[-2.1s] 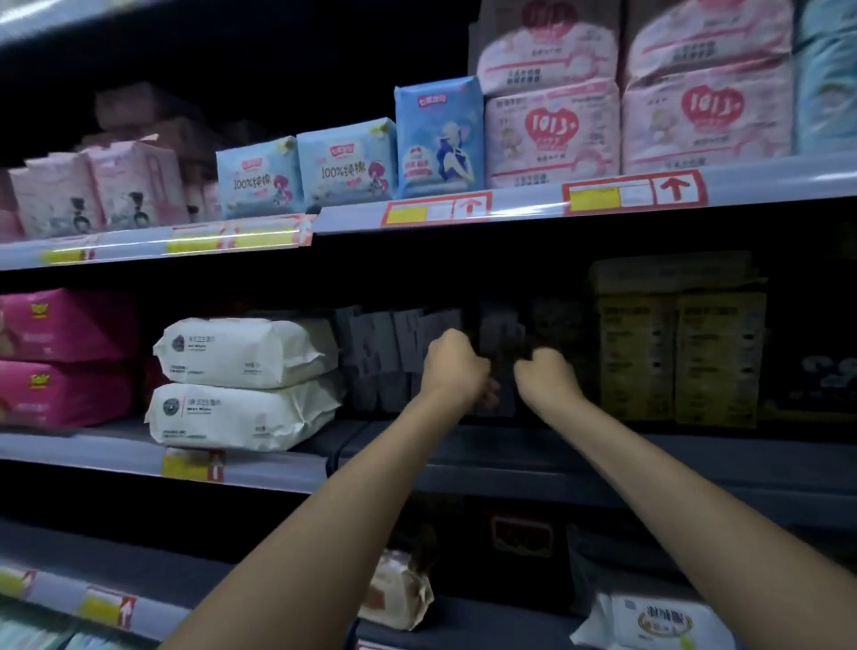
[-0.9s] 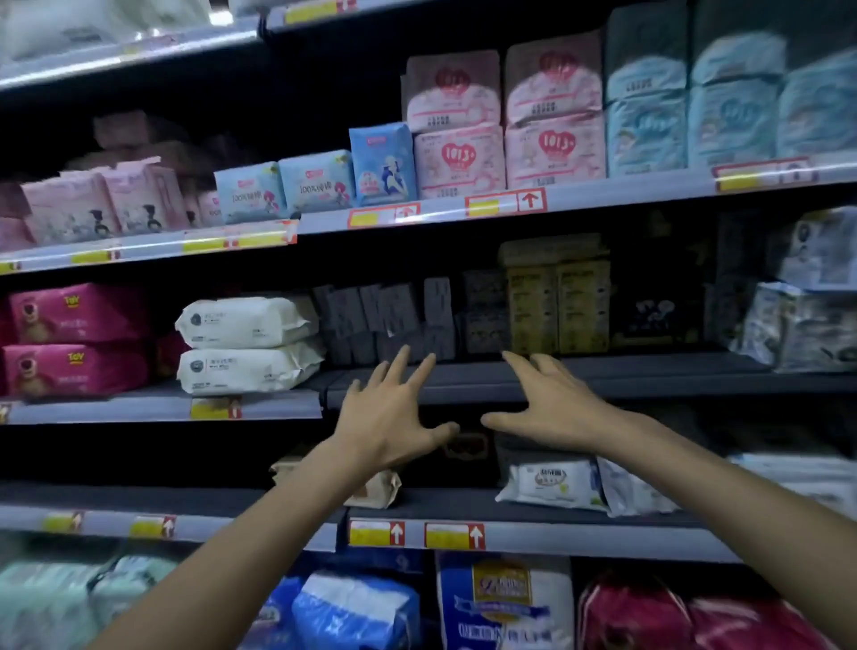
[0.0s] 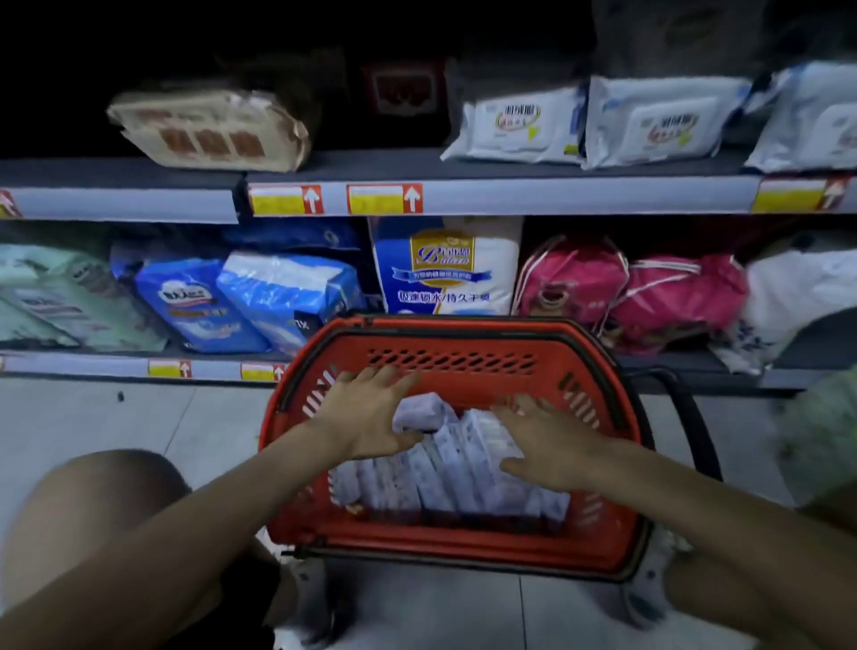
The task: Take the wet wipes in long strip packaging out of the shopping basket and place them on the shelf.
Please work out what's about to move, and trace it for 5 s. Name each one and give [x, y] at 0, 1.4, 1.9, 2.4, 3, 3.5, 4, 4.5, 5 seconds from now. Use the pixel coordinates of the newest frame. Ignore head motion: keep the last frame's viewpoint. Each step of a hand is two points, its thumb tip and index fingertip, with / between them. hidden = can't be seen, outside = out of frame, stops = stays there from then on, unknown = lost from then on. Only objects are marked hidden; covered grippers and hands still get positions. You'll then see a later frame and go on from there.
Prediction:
long white wet wipes pack: [423, 413] [406, 378] [447, 369] [481, 393] [444, 357] [443, 313] [473, 280] [411, 221] outside
left hand: [427, 433]/[417, 369] [413, 383]/[397, 359] [445, 351]/[425, 331] [439, 407]/[455, 371] [432, 349]/[438, 348] [434, 309]/[443, 306] [451, 275]/[443, 281] [434, 316]/[384, 221] [237, 71]/outside
right hand: [499, 463]/[494, 398] [505, 436]/[490, 381] [483, 328]/[476, 359] [472, 369]/[470, 376] [464, 376]/[467, 317] [486, 375]/[482, 301] [499, 321]/[501, 291] [444, 292]/[430, 243] [222, 42]/outside

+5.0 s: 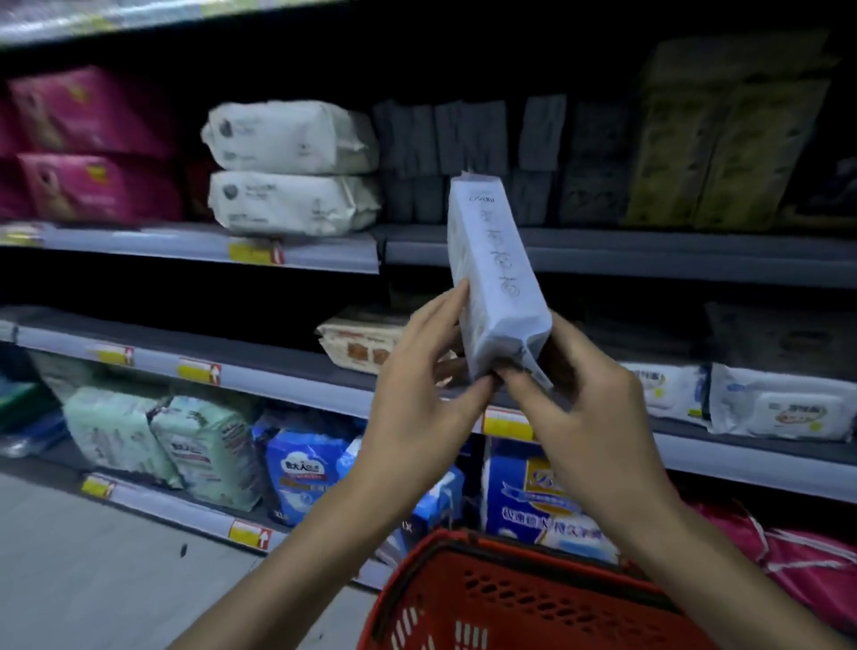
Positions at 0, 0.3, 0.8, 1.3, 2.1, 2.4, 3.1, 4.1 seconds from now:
long white wet wipes pack: [494, 275] [415, 146] [395, 208] stops
left hand: [491, 373]/[468, 279] [413, 231]/[413, 162] [382, 268]/[391, 243] [424, 338]/[406, 269] outside/[577, 599] outside outside outside
right hand: [501, 368]/[506, 300] [421, 220]/[417, 172] [392, 224]/[406, 236] [485, 308]/[501, 255] outside/[653, 612] outside outside outside

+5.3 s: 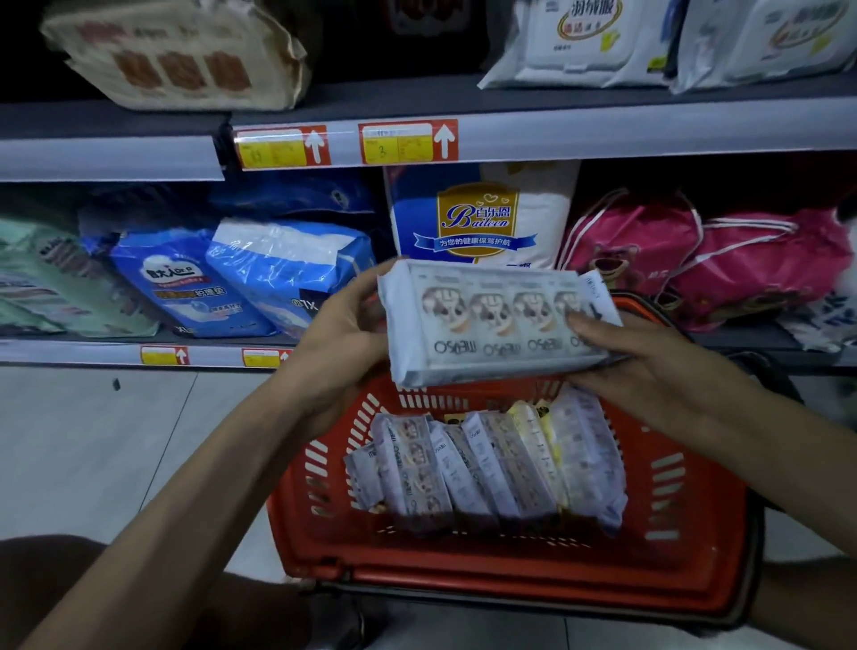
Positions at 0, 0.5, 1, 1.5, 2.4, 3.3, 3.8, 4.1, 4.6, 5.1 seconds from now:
long white wet wipes pack: [493, 323] [522, 306] [514, 248] [481, 223] outside outside outside outside stops
left hand: [418, 342]/[422, 274] [420, 272]/[441, 286] [407, 214]/[417, 221] [321, 140]/[408, 172] outside outside outside unknown
right hand: [570, 325]/[540, 310] [589, 325]/[578, 285] [629, 317]/[580, 228] [578, 303]/[575, 216] [425, 79]/outside outside outside outside unknown

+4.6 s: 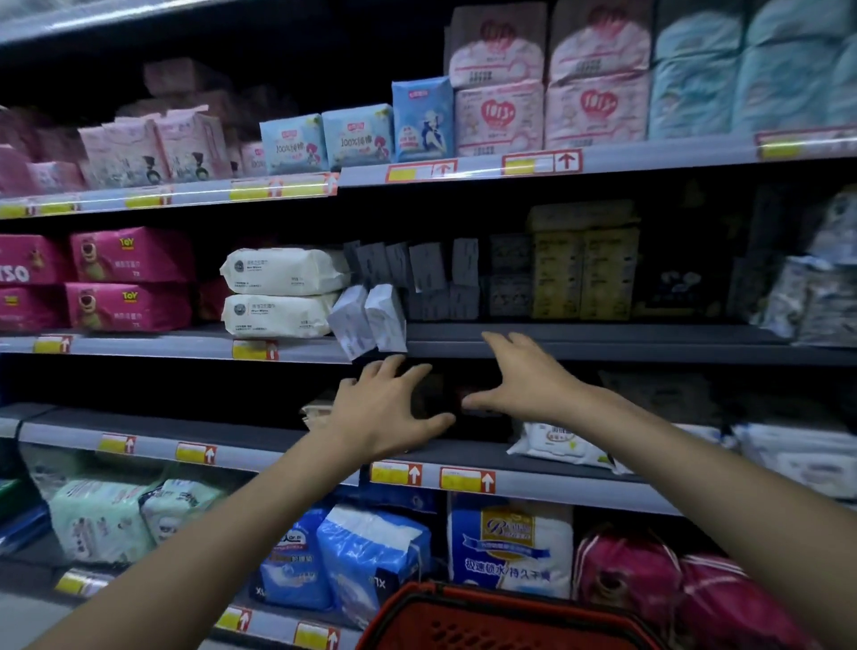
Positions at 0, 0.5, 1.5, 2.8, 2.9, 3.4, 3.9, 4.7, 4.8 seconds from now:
long white wet wipes pack: outside outside outside outside outside outside outside [565, 648] outside
left hand: [454, 411]/[429, 358] [528, 572]/[507, 496] outside outside outside outside outside [490, 618]/[506, 643] [498, 619]/[514, 639]
right hand: [458, 401]/[486, 328] [556, 601]/[564, 493] outside outside outside outside outside outside outside

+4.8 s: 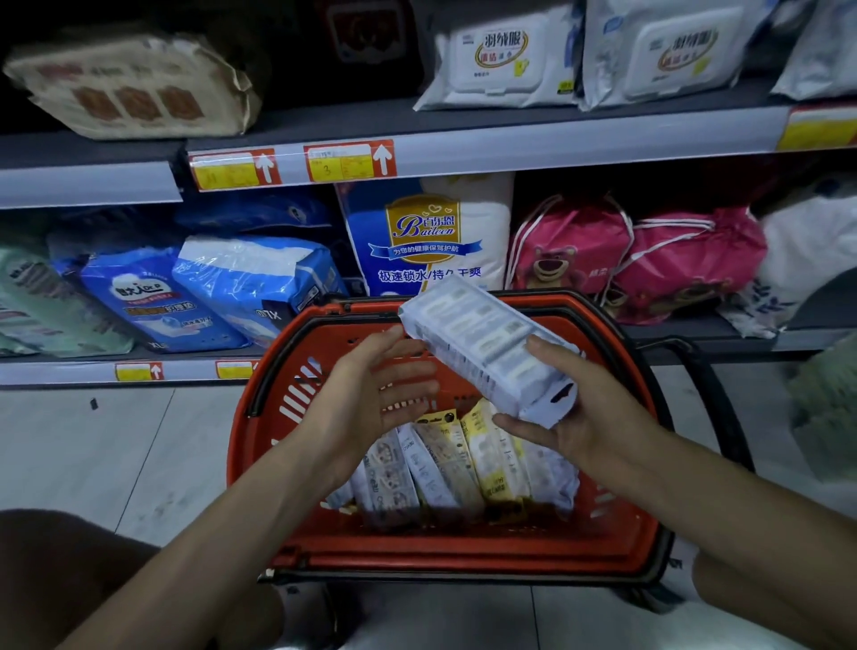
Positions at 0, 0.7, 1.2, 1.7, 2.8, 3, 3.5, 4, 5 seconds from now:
long white wet wipes pack: [486, 351] [426, 325] [365, 249] [225, 57] outside outside outside outside hidden
left hand: [401, 330]/[426, 345] [406, 297]/[444, 306] [350, 255]/[392, 237] [210, 107]/[258, 82] outside outside outside [273, 84]/outside [537, 419]/[501, 414]
right hand: [530, 349]/[521, 336] [484, 382]/[458, 323] [472, 342]/[407, 257] [404, 233]/[285, 63] outside outside outside [304, 102]/outside [597, 513]/[566, 443]

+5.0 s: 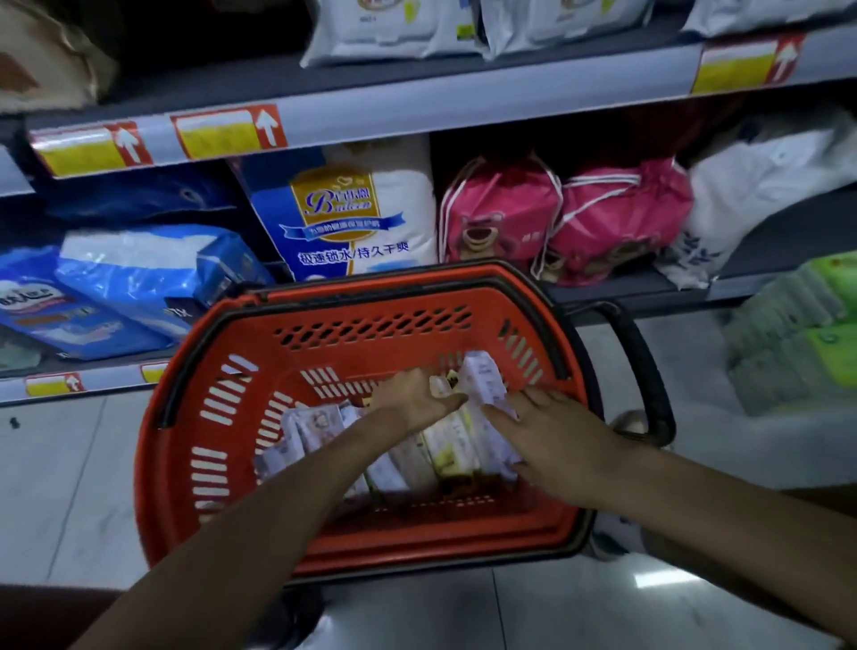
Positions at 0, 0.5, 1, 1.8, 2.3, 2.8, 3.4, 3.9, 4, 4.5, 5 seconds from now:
long white wet wipes pack: [490, 402] [494, 395] [483, 412] [356, 355] [308, 346] [291, 345] [188, 328] [157, 300] [151, 287] [79, 203] hidden
left hand: [475, 395]/[444, 391] [486, 364]/[475, 369] [451, 360]/[452, 377] [310, 300]/[316, 309] [274, 294]/[284, 314] [282, 296]/[296, 319] [241, 256]/[318, 279] [210, 232]/[313, 251] [208, 223]/[308, 237] [164, 187]/[255, 178] [195, 228]/outside
right hand: [534, 483]/[504, 416] [549, 495]/[536, 462] [521, 456]/[509, 430] [412, 420]/[410, 332] [387, 384]/[410, 354] [366, 373]/[385, 358] [361, 410]/[323, 387] [330, 383]/[313, 379] [331, 351]/[320, 348] [348, 348]/[293, 229] [201, 244]/outside

